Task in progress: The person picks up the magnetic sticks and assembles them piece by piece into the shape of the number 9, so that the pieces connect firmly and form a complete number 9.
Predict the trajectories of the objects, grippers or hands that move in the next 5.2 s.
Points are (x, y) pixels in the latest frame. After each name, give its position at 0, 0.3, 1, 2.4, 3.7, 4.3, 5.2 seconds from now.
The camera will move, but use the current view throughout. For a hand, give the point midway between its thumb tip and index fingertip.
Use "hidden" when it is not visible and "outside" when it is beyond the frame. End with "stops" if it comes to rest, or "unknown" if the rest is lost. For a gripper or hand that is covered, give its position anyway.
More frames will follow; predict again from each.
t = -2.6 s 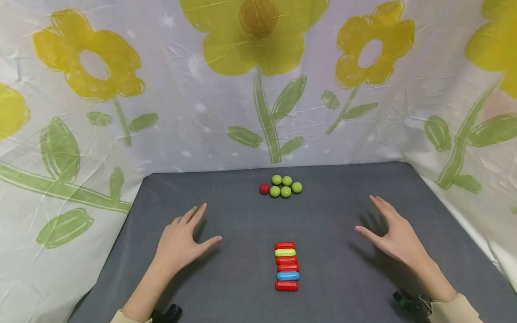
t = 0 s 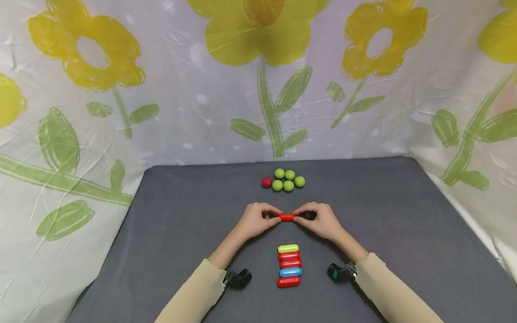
green magnetic ball: (300, 181) (300, 181) (300, 181) (303, 213) stops
red magnetic ball: (267, 182) (267, 182) (267, 182) (267, 182) (267, 182) (267, 182) (265, 205)
left hand: (275, 216) (275, 213) (274, 212) (274, 211) (265, 197) (262, 179) (262, 203)
right hand: (287, 216) (285, 213) (294, 183) (295, 213) stops

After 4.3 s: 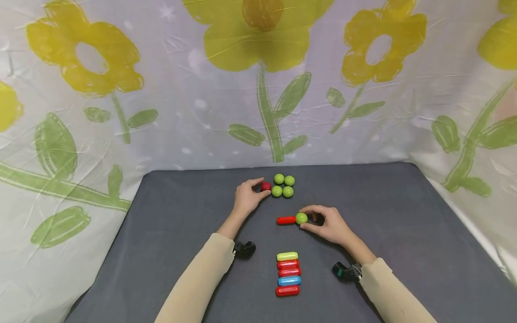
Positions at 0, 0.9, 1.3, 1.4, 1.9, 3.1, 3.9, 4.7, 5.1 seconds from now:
red magnetic ball: (266, 187) (264, 210) (268, 215) (269, 215) stops
yellow-green magnetic stick: (287, 257) (287, 257) (287, 257) (287, 257) (287, 257) (288, 255) (286, 255) (265, 225) (272, 227)
left hand: (261, 184) (261, 209) (264, 214) (266, 214) (268, 215) (282, 251) (281, 255) (261, 227) (269, 227)

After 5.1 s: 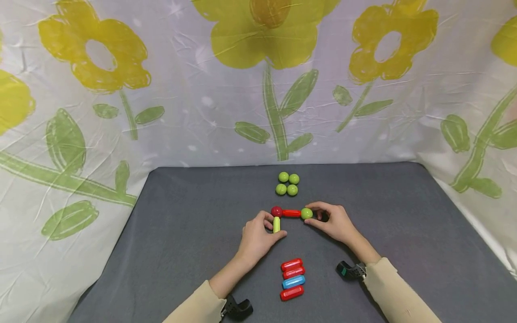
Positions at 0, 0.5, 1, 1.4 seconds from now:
left hand: (274, 225) (278, 215) stops
right hand: (298, 214) (299, 214) (298, 213) (299, 194)

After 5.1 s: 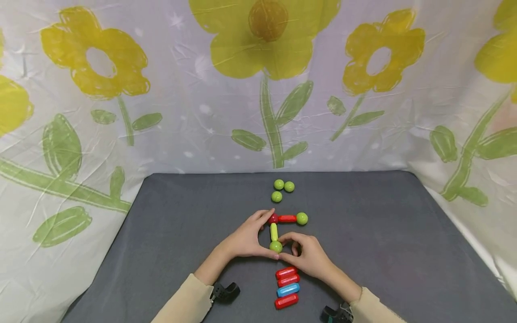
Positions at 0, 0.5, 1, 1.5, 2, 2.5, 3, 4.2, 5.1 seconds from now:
red magnetic stick: (287, 273) (286, 273) (287, 271) (294, 242) (291, 244) stops
left hand: (271, 228) (270, 227) (269, 227) (269, 227) (269, 226) (269, 226) (268, 220) (289, 214) (288, 214)
right hand: (272, 246) (280, 262) (282, 268) (290, 242) (288, 244) (286, 243) (285, 245) (287, 243) (286, 268)

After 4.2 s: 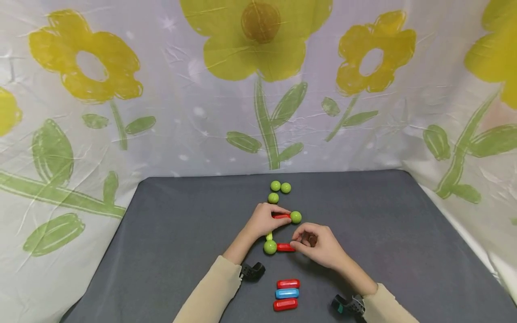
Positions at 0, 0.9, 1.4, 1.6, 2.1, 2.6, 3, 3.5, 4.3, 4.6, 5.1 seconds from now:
red magnetic stick: (288, 284) (289, 275) (311, 223) (308, 223) (300, 229) stops
green magnetic ball: (286, 188) (286, 188) (286, 188) (286, 188) (286, 188) (286, 188) (286, 188) (285, 187) (303, 206) (305, 242) (302, 244)
right hand: (285, 244) (284, 270) (303, 222) (302, 224) (293, 232) (291, 232) (294, 211) (281, 187) (296, 205) (298, 239) (294, 244)

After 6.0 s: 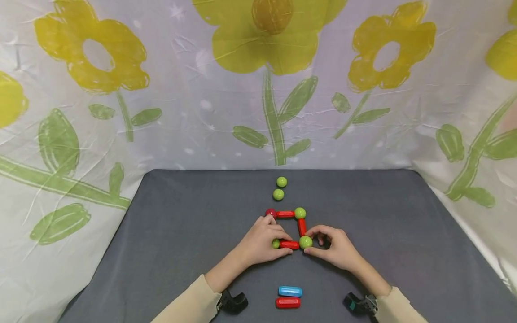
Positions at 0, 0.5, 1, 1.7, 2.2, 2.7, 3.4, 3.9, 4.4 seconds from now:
green magnetic ball: (275, 243) (275, 243) (272, 243) (273, 243) (273, 243) (272, 242) (269, 234) stops
red magnetic stick: (289, 245) (289, 243) (289, 244) (289, 244) (289, 244) (288, 243) (285, 234) stops
left hand: (286, 246) (286, 243) (268, 224) (268, 226) (267, 226) (266, 225) (264, 218) stops
right hand: (298, 242) (297, 242) (297, 242) (297, 213) (296, 212) (296, 229) (301, 215) (290, 271) (287, 289)

